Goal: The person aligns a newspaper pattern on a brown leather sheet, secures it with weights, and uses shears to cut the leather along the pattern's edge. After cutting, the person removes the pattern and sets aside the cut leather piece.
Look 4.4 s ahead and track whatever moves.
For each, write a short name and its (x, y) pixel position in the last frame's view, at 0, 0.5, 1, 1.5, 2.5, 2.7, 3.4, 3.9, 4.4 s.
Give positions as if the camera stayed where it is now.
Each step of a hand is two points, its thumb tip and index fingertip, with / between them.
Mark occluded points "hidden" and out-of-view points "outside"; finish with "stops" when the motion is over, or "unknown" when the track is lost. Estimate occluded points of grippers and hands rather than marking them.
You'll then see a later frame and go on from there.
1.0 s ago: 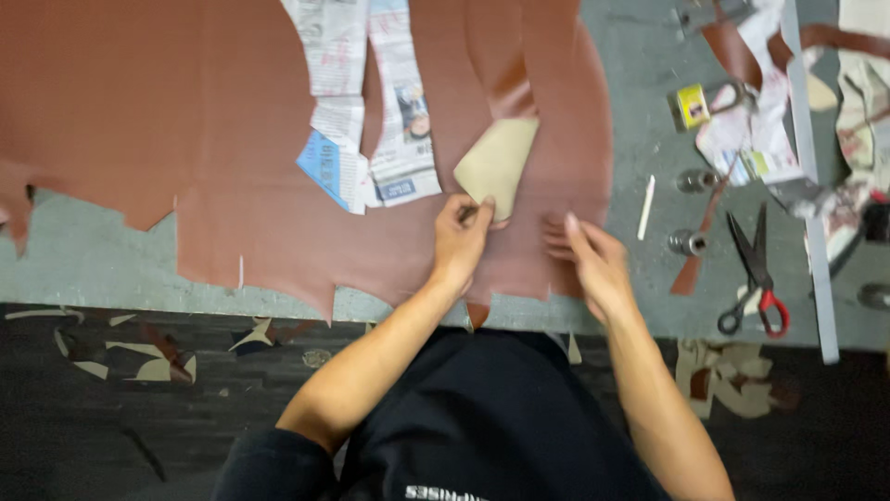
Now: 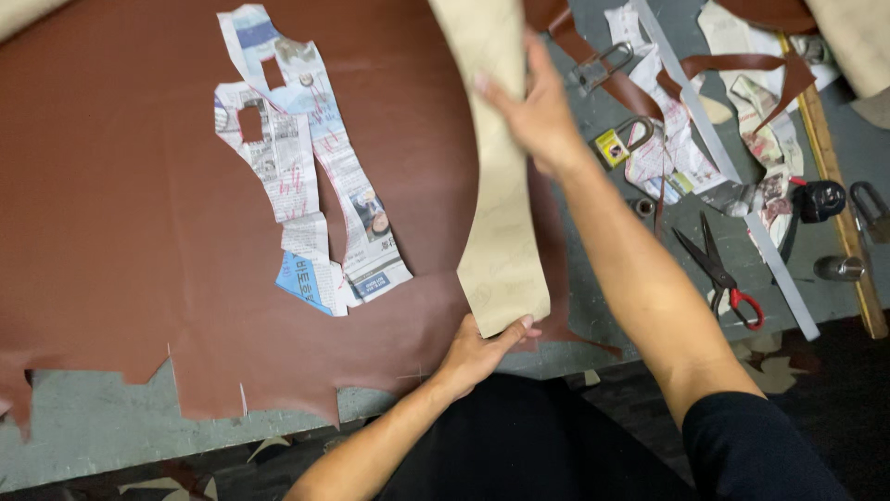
long curved beige leather piece: (501, 153) (489, 189) (496, 225) (494, 212) (459, 231) (436, 236) (429, 201) stops
left hand: (528, 321)/(533, 316) (476, 242)/(460, 246) (502, 230)/(490, 160) (503, 193)/(487, 140) unknown
right hand: (475, 86)/(507, 31) (544, 288)/(549, 269) (531, 323)/(545, 308) (541, 319)/(548, 304) (486, 338)/(506, 322) (465, 351)/(484, 334) (459, 350)/(478, 331) (477, 334)/(479, 328) (477, 333)/(480, 327)

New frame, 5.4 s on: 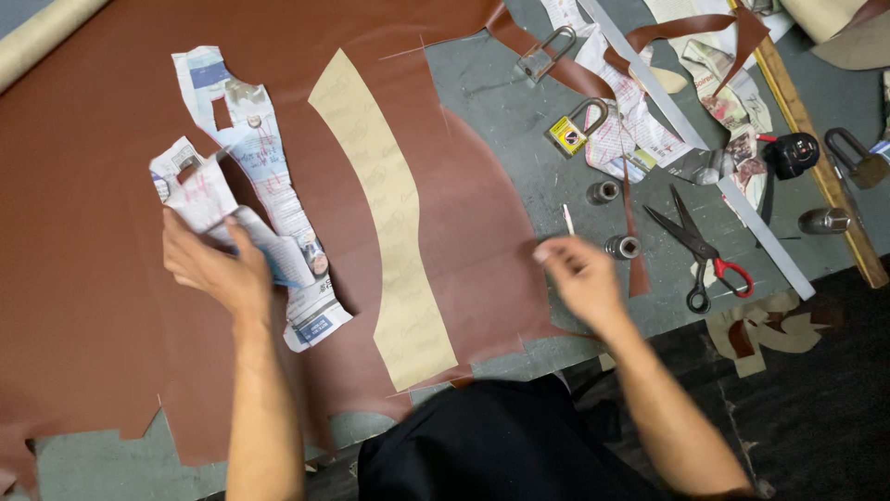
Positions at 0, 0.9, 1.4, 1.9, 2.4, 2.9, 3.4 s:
long curved beige leather piece: (396, 223) (395, 212) (394, 212) (395, 212) (399, 194) stops
newspaper pattern with blue tip: (216, 209) (233, 213) stops
rounded newspaper pattern piece: (622, 143) (622, 143) (620, 144) (684, 127) (702, 123) outside outside
left hand: (235, 225)/(171, 212) (415, 240)/(404, 213) (417, 239)/(406, 214) (432, 239)/(422, 212) (680, 153)/(691, 156) outside (858, 214)/(878, 195)
right hand: (542, 256)/(541, 250) (643, 80)/(642, 76) (636, 179)/(638, 163) (714, 182)/(717, 171) (769, 207)/(777, 196) outside outside

